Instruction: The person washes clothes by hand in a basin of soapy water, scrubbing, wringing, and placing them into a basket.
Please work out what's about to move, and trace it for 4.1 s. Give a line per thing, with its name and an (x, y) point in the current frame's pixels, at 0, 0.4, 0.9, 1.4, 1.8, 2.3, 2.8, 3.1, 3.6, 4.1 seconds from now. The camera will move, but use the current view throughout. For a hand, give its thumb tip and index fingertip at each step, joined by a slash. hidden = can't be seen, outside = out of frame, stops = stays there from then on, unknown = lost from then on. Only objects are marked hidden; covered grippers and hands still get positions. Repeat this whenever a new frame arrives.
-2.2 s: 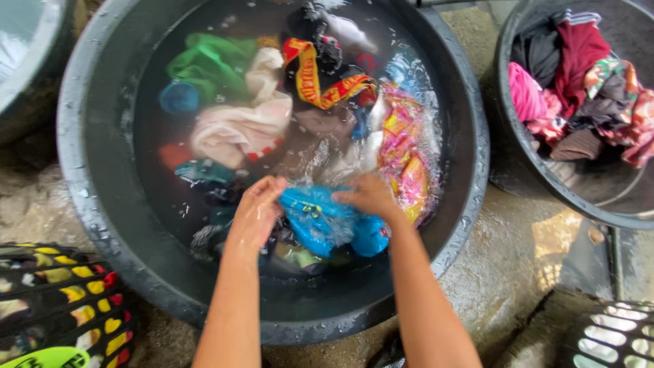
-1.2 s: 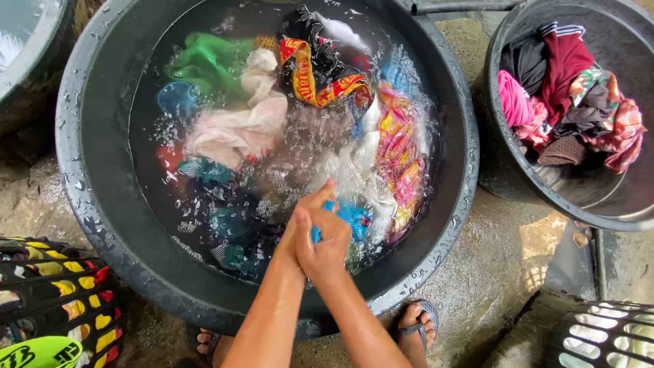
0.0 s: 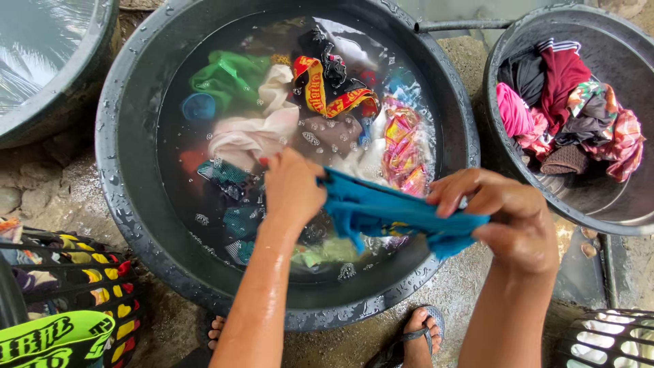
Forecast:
bright blue garment with yellow print: (393, 215) (377, 175) (349, 206) (330, 214) (324, 227) (403, 183) (372, 216) (355, 210) (383, 223) (324, 225)
left hand: (316, 185)/(321, 174) (324, 142)/(302, 113) (328, 188)/(339, 195) (310, 176)/(316, 184) (326, 226)/(304, 195) (347, 205)/(337, 185) (338, 192)/(347, 191) (377, 208)/(357, 199) (466, 225)/(476, 218) (373, 211)/(369, 206)
right hand: (472, 242)/(466, 236) (466, 175)/(473, 138) (347, 189)/(335, 188) (364, 157)/(373, 172) (335, 211)/(334, 199) (467, 150)/(454, 150) (424, 198)/(392, 193) (406, 203)/(356, 200) (293, 331)/(338, 310) (306, 254)/(307, 241)

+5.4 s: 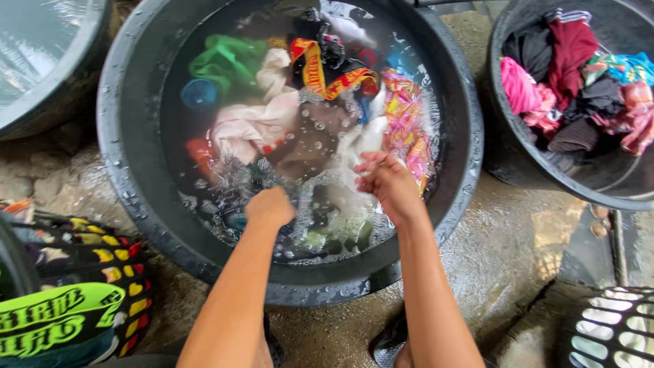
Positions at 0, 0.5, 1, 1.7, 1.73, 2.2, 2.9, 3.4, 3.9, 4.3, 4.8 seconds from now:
dark teal patterned underwear: (243, 194) (327, 154) (352, 164) (322, 172) (325, 177) (349, 178) (353, 165) (330, 168) (324, 190) (392, 144) (340, 172)
left hand: (288, 201)/(276, 195) (298, 118)/(284, 109) (279, 129)/(254, 111) (304, 180)/(278, 176) (301, 175)/(272, 167) (324, 217)/(299, 169) (327, 201)/(291, 134) (332, 216)/(305, 167) (324, 221)/(281, 187) (345, 220)/(283, 91) (315, 167)/(281, 138)
right hand: (372, 167)/(365, 155) (397, 164)/(392, 166) (447, 113)/(461, 109) (359, 163)/(361, 149) (367, 164)/(363, 153) (406, 202)/(426, 145) (439, 196)/(442, 133) (362, 174)/(369, 139) (389, 182)/(376, 168) (512, 160)/(537, 90) (407, 149)/(401, 127)

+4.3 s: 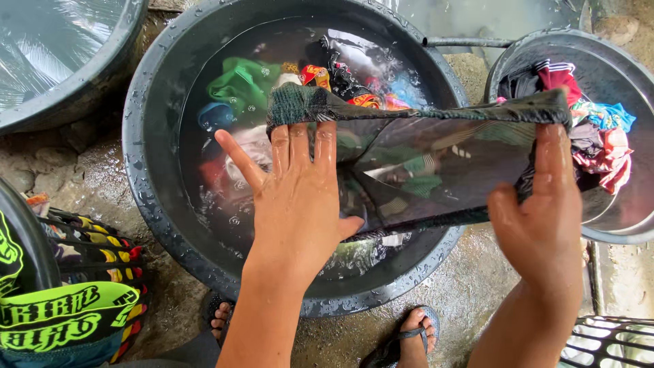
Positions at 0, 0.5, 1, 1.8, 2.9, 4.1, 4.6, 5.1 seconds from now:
dark teal patterned underwear: (419, 158) (356, 186) (319, 223) (388, 216) (395, 231) hidden hidden hidden
light green garment with orange print: (333, 212) (333, 212) (333, 212) (333, 212) (333, 212) (333, 212) (389, 198) (359, 216)
left hand: (363, 224)/(322, 107) (331, 177)/(302, 148) (319, 221)/(299, 213) (391, 207)/(379, 181) (387, 245)/(388, 244) (320, 237)/(325, 221) (378, 161)/(387, 165) (341, 191)/(349, 198)
right hand: (510, 182)/(533, 125) (412, 168)/(407, 148) (336, 205)/(341, 201) (426, 191)/(389, 190) (355, 283)/(358, 275) (460, 222)/(473, 210) (376, 217)/(363, 207) (376, 180)/(382, 195)

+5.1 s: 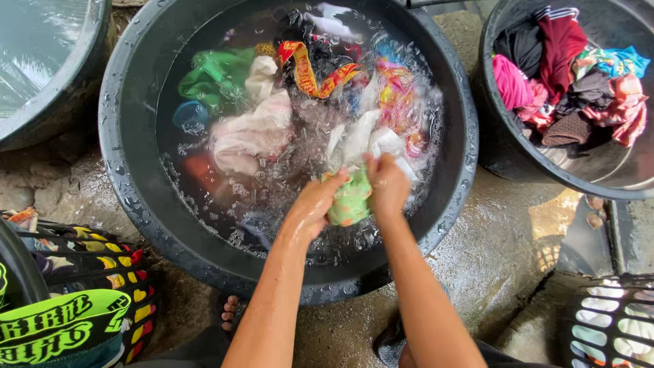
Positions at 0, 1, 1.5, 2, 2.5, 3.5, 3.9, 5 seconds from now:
light green garment with orange print: (349, 197) (355, 148) (376, 167) (367, 186) (361, 197) (481, 207) (477, 194) outside
white garment: (368, 143) (368, 143) (368, 143) (368, 143) (368, 143) (368, 143) (368, 143) (350, 166)
left hand: (333, 173)/(343, 180) (346, 175)/(334, 153) (384, 158)/(391, 153) (376, 205)/(377, 202) (385, 181)/(361, 193) (448, 187)/(454, 180) (441, 179)/(446, 175) (340, 221)/(335, 219)
right hand: (369, 158)/(378, 172) (402, 136)/(394, 148) (405, 164)/(385, 165) (310, 255)/(304, 241) (302, 248)/(310, 239) (555, 219)/(575, 204) (512, 208)/(496, 188) (400, 203)/(405, 190)

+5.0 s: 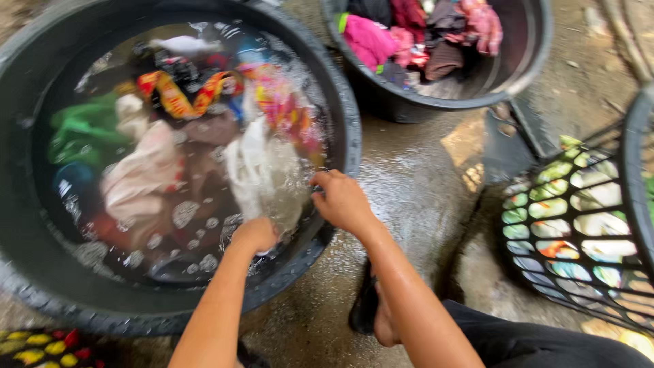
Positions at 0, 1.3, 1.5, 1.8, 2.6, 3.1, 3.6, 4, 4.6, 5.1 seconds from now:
white garment: (264, 179) (254, 188) (253, 212) (270, 170) (227, 192) (250, 207) (225, 212) (247, 221) (209, 210) (254, 185)
left hand: (278, 234)/(275, 232) (250, 248)/(228, 221) (250, 250)/(245, 230) (203, 209)/(204, 184) (188, 212)/(160, 191) (149, 184)/(175, 190) (176, 230)/(123, 191) (246, 197)/(255, 192) (141, 207)/(157, 190) (272, 237)/(246, 220)
right hand: (311, 197)/(313, 183) (256, 233)/(266, 223) (223, 220)/(244, 219) (277, 112)/(287, 111) (256, 177)/(258, 174) (302, 172)/(306, 163) (274, 162)/(276, 156) (241, 168)/(246, 141) (288, 166)/(286, 157) (268, 220)/(252, 174)

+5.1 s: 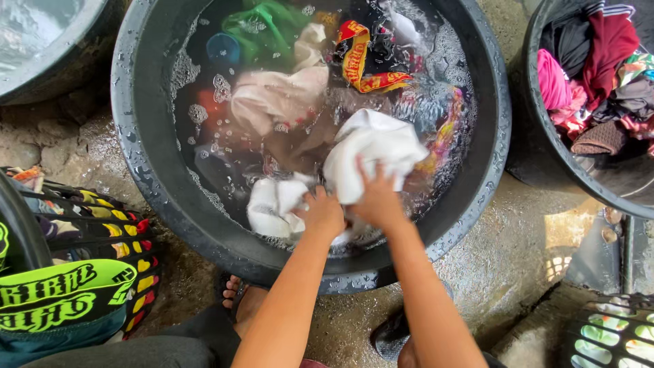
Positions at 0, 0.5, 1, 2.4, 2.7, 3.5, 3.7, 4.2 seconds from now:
white garment: (353, 169) (348, 197) (419, 169) (384, 254) (312, 223) outside outside outside
left hand: (349, 228)/(331, 197) (354, 165)/(346, 152) (339, 156)/(365, 137) (431, 246)/(420, 232) (372, 224)/(372, 221) (602, 212)/(560, 223) (551, 282)/(518, 272) (346, 206)/(342, 188)
right hand: (348, 208)/(359, 159) (392, 224)/(407, 181) (451, 183)/(432, 151) (329, 286)/(310, 263) (297, 259)/(290, 236) outside outside (451, 208)/(458, 197)

